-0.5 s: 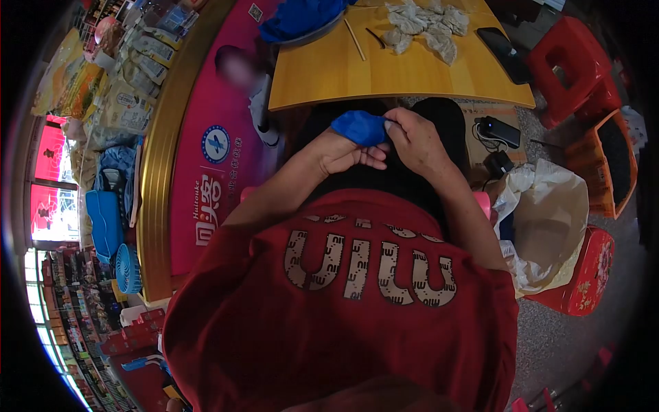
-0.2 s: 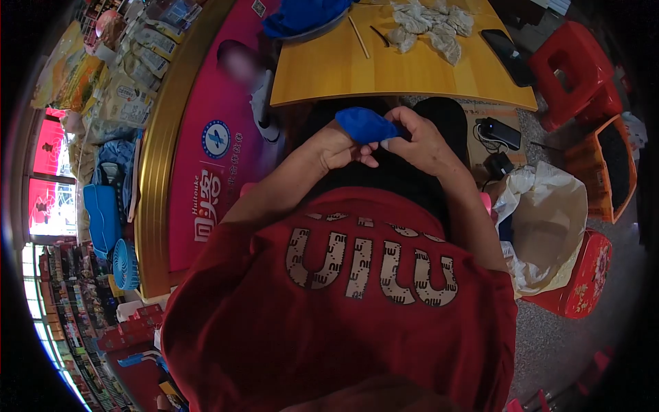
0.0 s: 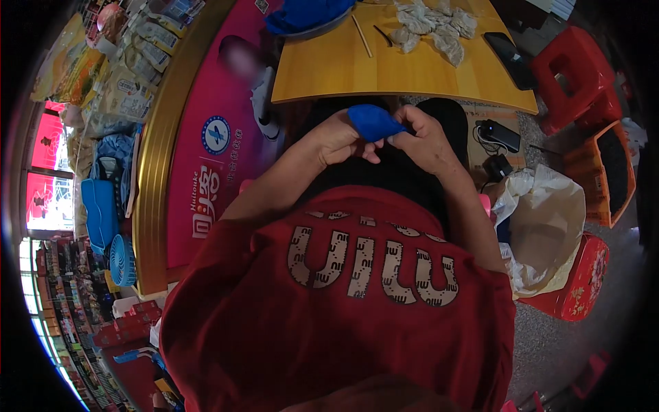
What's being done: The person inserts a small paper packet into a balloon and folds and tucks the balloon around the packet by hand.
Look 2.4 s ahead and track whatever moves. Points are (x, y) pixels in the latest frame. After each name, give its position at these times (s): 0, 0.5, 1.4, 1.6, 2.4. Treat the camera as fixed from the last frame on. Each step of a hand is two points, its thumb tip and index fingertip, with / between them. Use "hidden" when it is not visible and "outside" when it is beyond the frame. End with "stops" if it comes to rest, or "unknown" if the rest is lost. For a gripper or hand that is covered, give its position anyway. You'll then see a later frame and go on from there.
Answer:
blue balloon: (375, 123) (388, 112) (395, 115) stops
left hand: (383, 128)/(385, 124) (387, 119)/(387, 111) (385, 121)/(387, 110) (384, 124)/(387, 112) (381, 114)/(384, 107)
right hand: (395, 138)/(395, 127) (396, 138)/(391, 121) (398, 134)/(390, 114) (399, 136)/(389, 118) (398, 126)/(394, 106)

